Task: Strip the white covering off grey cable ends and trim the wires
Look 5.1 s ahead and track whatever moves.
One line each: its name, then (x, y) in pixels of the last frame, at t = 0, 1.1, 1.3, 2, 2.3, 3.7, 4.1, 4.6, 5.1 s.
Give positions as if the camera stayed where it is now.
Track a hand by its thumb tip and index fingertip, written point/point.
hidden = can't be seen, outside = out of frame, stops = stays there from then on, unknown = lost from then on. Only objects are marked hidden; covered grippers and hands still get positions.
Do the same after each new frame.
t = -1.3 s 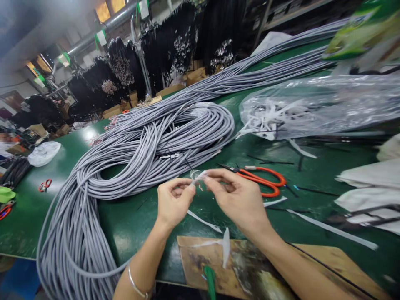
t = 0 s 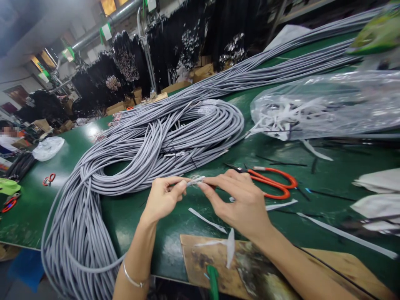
grey cable: (181, 183) (197, 180) (197, 181) (190, 183) (188, 190) (188, 199) (189, 198) (171, 182) (193, 189)
left hand: (193, 181)/(198, 185) (204, 184)/(198, 172) (206, 186)/(200, 174) (198, 173)/(205, 187) (193, 169)/(192, 188) (208, 182)/(197, 193) (193, 169)/(188, 182) (180, 174)/(182, 174) (206, 192)/(207, 192)
right hand: (200, 182)/(200, 186) (201, 181)/(197, 181) (205, 180)/(200, 182) (199, 184)/(196, 188) (202, 182)/(195, 186) (199, 186)/(182, 189) (192, 190)/(190, 199) (195, 178)/(194, 188) (199, 174)/(200, 186)

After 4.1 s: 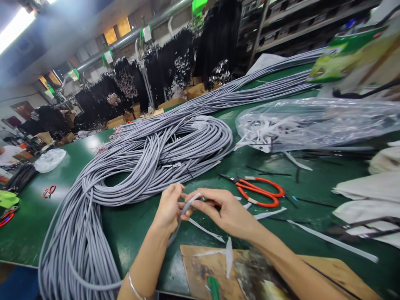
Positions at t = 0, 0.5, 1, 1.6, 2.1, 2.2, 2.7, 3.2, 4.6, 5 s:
grey cable: (186, 207) (169, 192) (190, 198) (192, 198) (177, 193) (182, 196) (187, 193) (196, 206) (180, 193) (172, 199)
orange-handled scissors: (256, 190) (256, 190) (256, 190) (256, 190) (256, 190) (256, 190) (256, 190) (256, 190) (238, 183) (210, 206)
left hand: (188, 179)/(185, 192) (176, 183)/(179, 183) (200, 200)/(202, 201) (195, 197)/(200, 199) (187, 189)/(195, 194) (187, 191)/(195, 197) (191, 192)/(199, 194) (201, 206)/(209, 208) (185, 188)/(196, 182) (172, 197)/(187, 205)
right hand: (188, 198)/(188, 208) (191, 188)/(192, 198) (194, 184)/(196, 195) (195, 186)/(207, 204) (197, 184)/(199, 195) (200, 183)/(194, 185) (202, 179)/(208, 198) (196, 189)/(214, 203) (231, 181)/(227, 181) (189, 198)/(202, 201)

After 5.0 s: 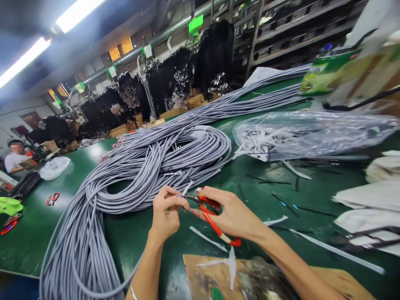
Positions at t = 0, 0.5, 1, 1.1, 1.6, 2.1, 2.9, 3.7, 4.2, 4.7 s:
grey cable: (174, 206) (175, 206) (181, 202) (186, 202) (184, 197) (187, 204) (192, 206) (174, 205) (172, 201) (169, 197)
orange-handled scissors: (211, 214) (215, 218) (230, 198) (229, 203) (221, 203) (230, 201) (224, 202) (208, 217) (209, 220) (233, 214)
left hand: (174, 204)/(189, 212) (174, 207)/(189, 216) (192, 197)/(186, 183) (197, 198)/(189, 183) (195, 193)/(193, 191) (198, 202)/(191, 200) (199, 204)/(202, 210) (177, 203)/(184, 221) (185, 197)/(177, 199) (181, 192)/(180, 196)
right hand: (191, 206)/(203, 209) (194, 210)/(213, 217) (201, 195)/(216, 198) (197, 196)/(213, 200) (193, 196)/(206, 199) (198, 196)/(209, 197) (195, 198)/(204, 201) (194, 205)/(198, 211) (197, 209)/(206, 220) unknown

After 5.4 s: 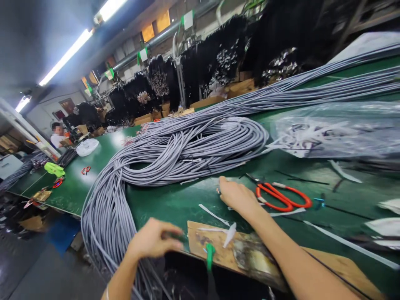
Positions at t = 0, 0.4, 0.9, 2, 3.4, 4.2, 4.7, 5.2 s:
grey cable: hidden (157, 165) (141, 263) (130, 205) (190, 179) (199, 185) (185, 177) (191, 182)
left hand: (176, 242)/(181, 231) (163, 168)/(168, 167) (115, 228)/(119, 214) (129, 200)/(133, 204) (194, 175)/(200, 172) (203, 182)/(209, 183) (190, 175)/(194, 174) (197, 179)/(201, 177)
right hand: (224, 191)/(220, 186) (209, 189)/(211, 186) (197, 184)/(194, 185) (202, 192)/(198, 193) (205, 176)/(207, 190) (207, 176)/(207, 188) (206, 177)/(210, 186) (208, 177)/(209, 183)

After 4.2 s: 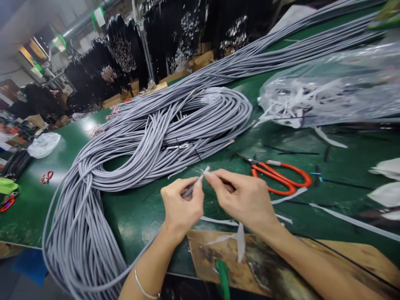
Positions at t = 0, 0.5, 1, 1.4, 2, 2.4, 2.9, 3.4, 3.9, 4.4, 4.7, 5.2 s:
grey cable: (193, 187) (172, 178) (181, 185) (188, 188) (187, 181) (198, 183) (184, 177) (193, 180) (207, 188) (197, 181) (193, 180) (190, 181)
left hand: (198, 182)/(203, 181) (179, 175)/(182, 171) (189, 180)/(193, 175) (197, 184)/(201, 181) (191, 179)/(198, 178) (203, 182)/(207, 188) (192, 176)/(192, 179) (201, 180)/(202, 185) (209, 184)/(203, 199) (201, 177)/(201, 191) (195, 176)/(197, 192) (198, 180)/(199, 170)
right hand: (206, 177)/(205, 191) (201, 175)/(204, 183) (204, 176)/(204, 181) (202, 177)/(202, 189) (203, 174)/(198, 175) (210, 172)/(207, 180) (203, 177)/(204, 189) (206, 174)/(206, 188) (204, 184)/(193, 173) (202, 177)/(202, 185) (195, 183)/(202, 188) (200, 176)/(209, 174)

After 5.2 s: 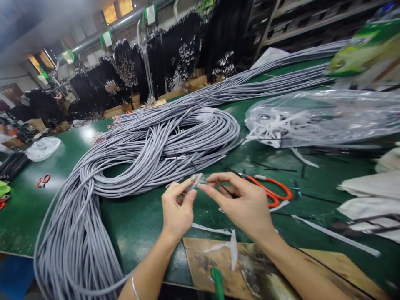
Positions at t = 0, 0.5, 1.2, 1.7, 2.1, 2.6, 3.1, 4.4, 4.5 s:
grey cable: (189, 188) (194, 190) (197, 191) (188, 187) (187, 190) (193, 189) (185, 187) (196, 194) (195, 194)
left hand: (196, 188)/(198, 178) (200, 192)/(201, 184) (204, 191)/(199, 191) (193, 187)/(194, 181) (191, 189)/(196, 182) (196, 190)/(203, 188) (192, 188)/(182, 182) (201, 189)/(191, 173) (199, 190)/(191, 175)
right hand: (199, 184)/(206, 182) (205, 187)/(200, 179) (202, 181)/(212, 176) (213, 178)/(217, 179) (208, 180)/(209, 187) (199, 186)/(204, 193) (191, 187)/(198, 171) (203, 182)/(199, 181) (197, 186)/(195, 187)

